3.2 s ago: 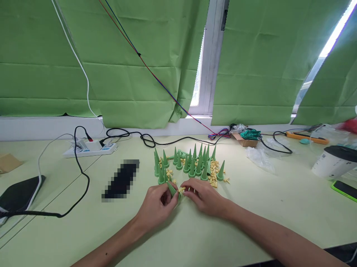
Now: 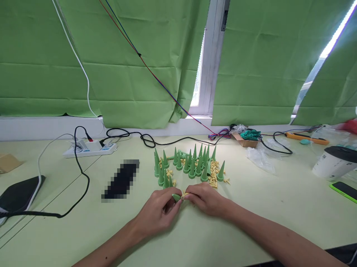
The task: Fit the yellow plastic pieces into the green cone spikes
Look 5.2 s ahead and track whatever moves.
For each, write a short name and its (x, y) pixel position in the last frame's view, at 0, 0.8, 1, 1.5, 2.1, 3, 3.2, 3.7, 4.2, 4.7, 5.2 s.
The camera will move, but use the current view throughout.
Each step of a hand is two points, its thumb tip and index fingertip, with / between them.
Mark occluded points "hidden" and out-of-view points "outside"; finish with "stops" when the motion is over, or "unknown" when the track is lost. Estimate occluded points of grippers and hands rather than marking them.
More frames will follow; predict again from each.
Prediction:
right hand: (184, 196)/(193, 203) (185, 194)/(180, 190) (185, 194)/(180, 192) (185, 194)/(184, 196) (186, 192)/(182, 194) (185, 192)/(183, 194) (186, 192)/(182, 195) (186, 191)/(185, 197) (186, 191)/(195, 200) (187, 193)/(181, 193) (186, 194)/(184, 197)

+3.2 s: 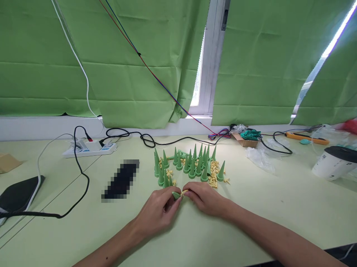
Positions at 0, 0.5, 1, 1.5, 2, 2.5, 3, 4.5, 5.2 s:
right hand: (186, 193)/(183, 195) (186, 192)/(185, 197) (186, 192)/(195, 200) (187, 194)/(181, 193) (186, 194)/(184, 197) (185, 191)/(189, 199) (186, 194)/(185, 196) stops

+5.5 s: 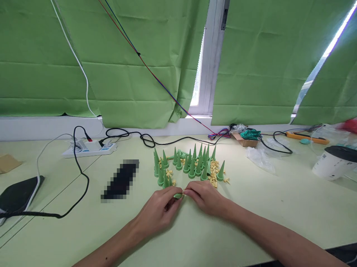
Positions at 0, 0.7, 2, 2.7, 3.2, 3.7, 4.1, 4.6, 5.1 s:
yellow plastic piece: (184, 194) (183, 191) (182, 190) (184, 193) (185, 193) (185, 190) (187, 187) (186, 187) (186, 190)
left hand: (179, 199)/(184, 198) (179, 196)/(182, 194) (180, 193)/(181, 195) (177, 196)/(183, 193) (178, 197)/(183, 195) (179, 195)/(184, 192) (178, 193)/(185, 189) (173, 193)/(185, 188) (177, 194)/(185, 189)
right hand: (186, 191)/(188, 197) (186, 192)/(183, 191) (187, 194)/(181, 190) (187, 193)/(184, 196) (186, 193)/(186, 196) (186, 190)/(186, 193) (189, 186)/(189, 191) (189, 186)/(189, 191) (188, 190)/(189, 196)

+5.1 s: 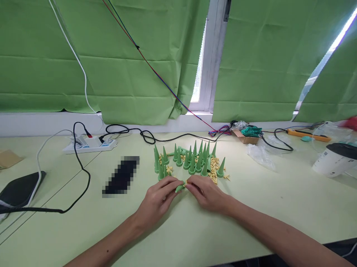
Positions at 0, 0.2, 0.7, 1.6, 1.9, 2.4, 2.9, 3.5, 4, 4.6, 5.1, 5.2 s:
yellow plastic piece: (186, 185) (185, 186) (185, 188) (185, 188) (184, 195) (183, 195) (181, 197) (181, 197) (184, 192) stops
left hand: (177, 190)/(185, 185) (178, 190)/(185, 189) (181, 190)/(182, 193) (181, 188)/(183, 189) (181, 184)/(185, 184) (182, 184)/(186, 188) (183, 184)/(186, 188) (183, 184)/(186, 189) (181, 183)/(180, 190) (182, 189)/(178, 196) stops
right hand: (188, 185)/(188, 191) (188, 187)/(188, 192) (188, 189)/(189, 194) (188, 190)/(190, 194) (183, 197)/(187, 198) (184, 197)/(188, 205) (185, 198)/(186, 206) (185, 198)/(186, 205) (183, 195)/(188, 198) (184, 194)/(195, 196) (191, 197)/(197, 201) (191, 196)/(197, 202)

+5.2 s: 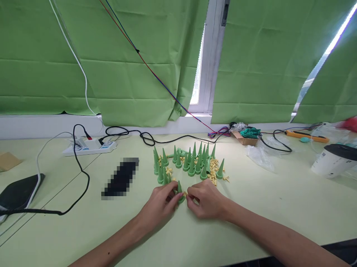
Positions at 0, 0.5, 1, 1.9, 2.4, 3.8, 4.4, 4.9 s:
left hand: (183, 193)/(177, 199) (183, 195)/(183, 195) (180, 191)/(176, 195) (186, 207)/(177, 219) (186, 210)/(179, 220) (187, 213)/(181, 222) (186, 216)/(186, 219) (185, 214)/(181, 220)
right hand: (191, 198)/(196, 204) (191, 184)/(195, 194) (197, 172)/(198, 177) (198, 185)/(201, 187) (193, 183)/(197, 186) (191, 186)/(194, 188) (192, 187)/(195, 192) (191, 180)/(194, 187)

